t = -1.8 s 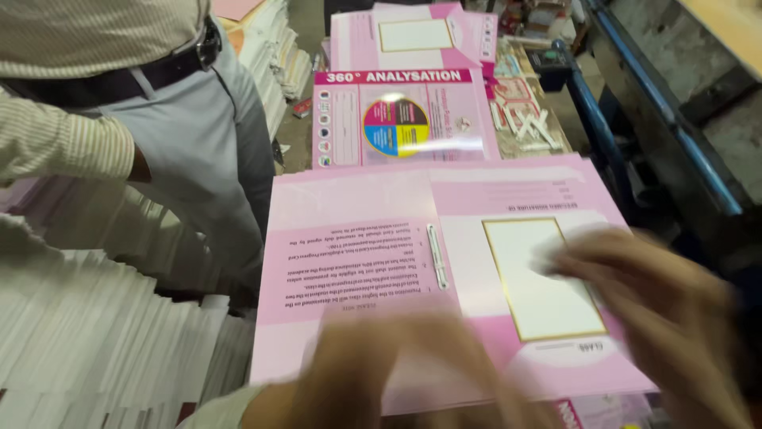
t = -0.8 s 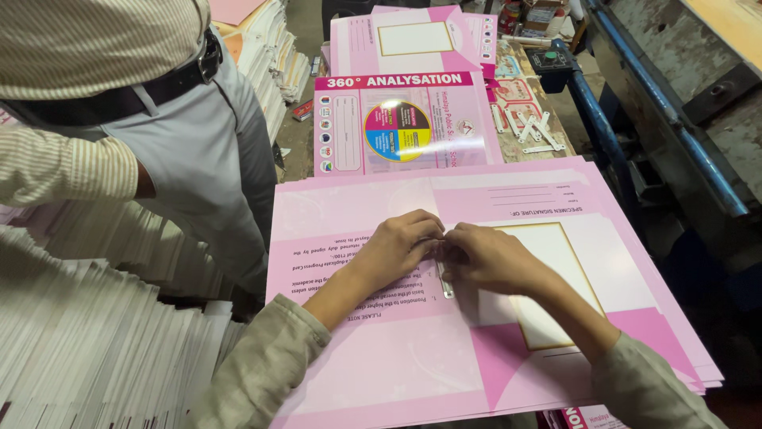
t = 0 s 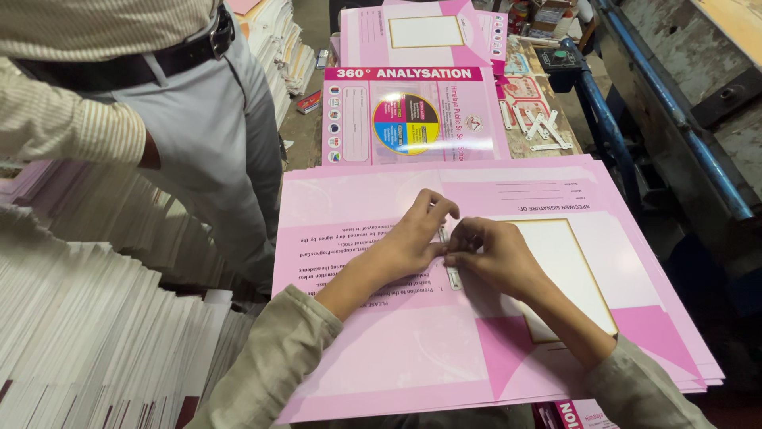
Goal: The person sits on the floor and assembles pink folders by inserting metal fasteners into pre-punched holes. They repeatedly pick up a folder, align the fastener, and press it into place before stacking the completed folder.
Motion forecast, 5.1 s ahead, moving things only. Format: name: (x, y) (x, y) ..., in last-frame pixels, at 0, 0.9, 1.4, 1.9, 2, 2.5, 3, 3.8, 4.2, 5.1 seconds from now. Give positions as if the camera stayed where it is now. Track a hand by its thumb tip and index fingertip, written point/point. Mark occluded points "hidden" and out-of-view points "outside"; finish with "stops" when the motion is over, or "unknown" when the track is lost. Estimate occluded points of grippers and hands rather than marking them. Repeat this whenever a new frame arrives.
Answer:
pink folder: (461, 284) (461, 284) (461, 284) (461, 284) (463, 285) (471, 291) (443, 262) (461, 149) (412, 23) (401, 112)
white fastener strip: (450, 259) (450, 264) (448, 254) (450, 258) (450, 258) (450, 258) (465, 244) hidden hidden hidden
left hand: (446, 246)/(453, 216) (442, 250)/(453, 219) (446, 260)/(452, 225) (441, 254)/(446, 220) (440, 252)/(449, 219) (440, 244)/(451, 212) (445, 201)/(449, 183) (336, 123)/(340, 83) (317, 66)/(313, 47) (342, 123)/(318, 95)
right hand: (447, 261)/(455, 248) (451, 264)/(449, 256) (456, 270)/(447, 261) (576, 249)/(581, 223) (628, 265)/(639, 246) (689, 269)/(693, 255) (610, 170)/(576, 147) (514, 113)/(492, 63) outside (499, 118)/(510, 112)

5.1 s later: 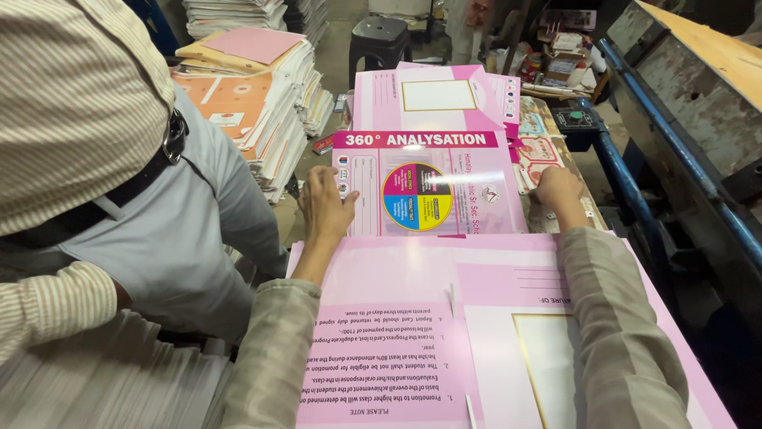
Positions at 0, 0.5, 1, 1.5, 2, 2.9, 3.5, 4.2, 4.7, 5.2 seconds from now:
white fastener strip: hidden hidden hidden (522, 372) (472, 314) (466, 348) (470, 335) (464, 336) (463, 357) (463, 354)
left hand: (361, 190)/(337, 162) (401, 245)/(388, 239) (399, 255)/(388, 235) outside (447, 302)/(433, 258) outside/(473, 365) (476, 382)/(460, 356) (478, 380)/(456, 353) (455, 347)/(446, 278) (456, 333)/(452, 276)
right hand: (527, 186)/(538, 180) (520, 192)/(544, 185) (556, 203)/(552, 208) (536, 386)/(521, 386) (477, 305)/(469, 310) (467, 335)/(461, 335) (471, 324)/(462, 324) (467, 330)/(462, 325) (480, 390)/(465, 356) (471, 351)/(460, 327)

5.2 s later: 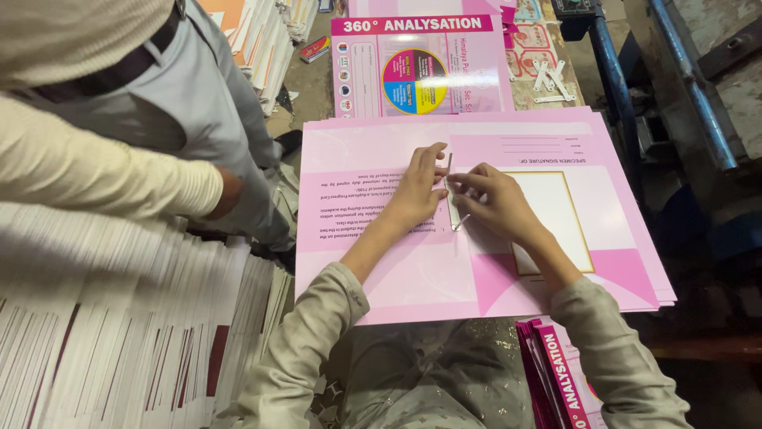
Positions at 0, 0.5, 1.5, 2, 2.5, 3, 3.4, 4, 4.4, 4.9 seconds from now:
left hand: (447, 192)/(445, 143) (450, 226)/(453, 173) (445, 211)/(448, 171) (443, 217)/(440, 184) (439, 196)/(442, 174) (445, 203)/(443, 177) (436, 203)/(437, 190) stops
right hand: (459, 201)/(451, 183) (464, 227)/(455, 199) (449, 180)/(445, 171) (447, 198)/(449, 184) (448, 195)/(445, 184) (457, 228)/(456, 217) (461, 227)/(460, 215) (453, 228)/(457, 223) (454, 226)/(457, 220) (456, 224)/(458, 212)

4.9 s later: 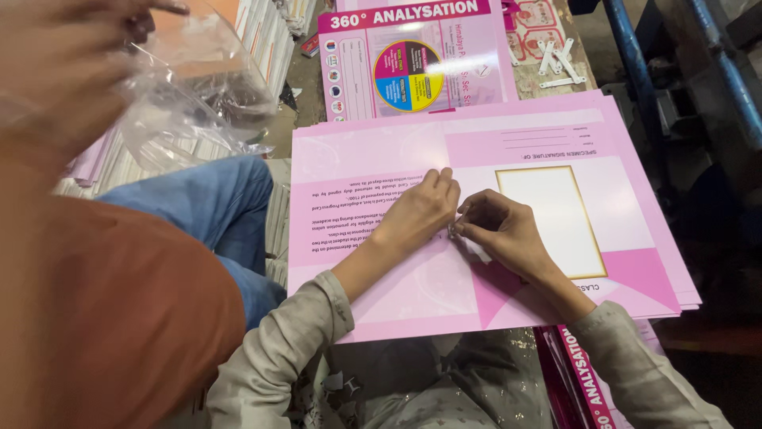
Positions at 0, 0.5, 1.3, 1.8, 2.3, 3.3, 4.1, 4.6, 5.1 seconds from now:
white fastener strip: (452, 219) (452, 211) (453, 206) (455, 202) (456, 206) (459, 212) stops
left hand: (435, 202)/(441, 188) (444, 197)/(453, 177) (451, 184)/(450, 162) (454, 188)/(450, 169) (455, 204)/(457, 173) (451, 185)/(455, 162) (458, 197)/(454, 183) stops
right hand: (460, 226)/(462, 213) (461, 216)/(458, 192) (458, 223)/(458, 209) (458, 222)/(461, 220) (462, 221)/(462, 210) (457, 204)/(461, 207) (464, 221)/(466, 202) (459, 234)/(459, 217) (460, 236)/(470, 222)

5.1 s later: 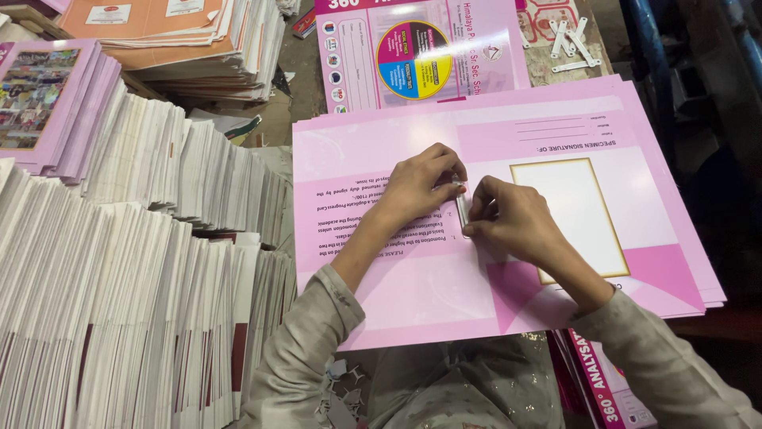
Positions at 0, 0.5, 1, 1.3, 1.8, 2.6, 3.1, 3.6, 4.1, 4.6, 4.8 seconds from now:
left hand: (463, 192)/(459, 178) (456, 207)/(460, 162) (457, 205)/(463, 157) (457, 204)/(466, 160) (456, 205)/(462, 167) (458, 203)/(455, 167) (458, 215)/(449, 167) (467, 210)/(456, 162) (463, 210)/(446, 160) (454, 217)/(446, 171) (450, 222)/(444, 176)
right hand: (467, 230)/(478, 214) (464, 232)/(463, 184) (462, 227)/(461, 182) (464, 227)/(460, 199) (463, 229)/(465, 210) (463, 178)/(466, 169) (453, 186)/(462, 170) (466, 181)/(479, 177) (455, 177)/(463, 175) (471, 222)/(474, 209) (469, 223)/(470, 212)

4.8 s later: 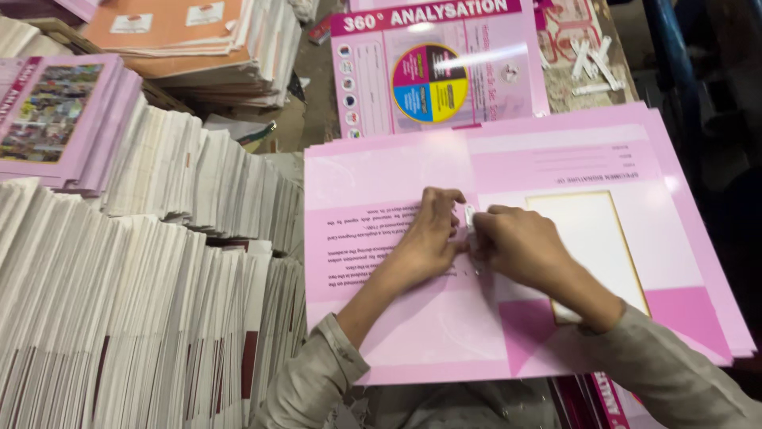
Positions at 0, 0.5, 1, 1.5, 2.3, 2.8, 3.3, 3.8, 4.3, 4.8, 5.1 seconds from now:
pink folder: (491, 241) (490, 248) (487, 247) (450, 266) (431, 269) (384, 133) outside (426, 67) stops
white fastener strip: (473, 236) (470, 227) (468, 221) (430, 239) hidden hidden hidden hidden hidden hidden hidden
white fastener strip: hidden hidden hidden hidden hidden hidden hidden hidden (546, 55) (571, 49) (590, 127)
left hand: (463, 247)/(458, 201) (342, 263)/(322, 227) (327, 295)/(302, 257) (265, 297)/(247, 269) (325, 271)/(368, 249) (392, 221)/(374, 180) (497, 282)/(473, 226) (502, 326)/(482, 266) (500, 315)/(482, 259) (498, 294)/(480, 242) (493, 309)/(478, 253)
right hand: (483, 250)/(485, 238) (645, 262)/(660, 234) (641, 272)/(660, 260) (604, 281)/(643, 250) (448, 362)/(432, 286) (581, 144)/(620, 73) outside (549, 39)/(562, 34) (540, 56)/(547, 56) (580, 66)/(579, 67) (599, 154)/(597, 132)

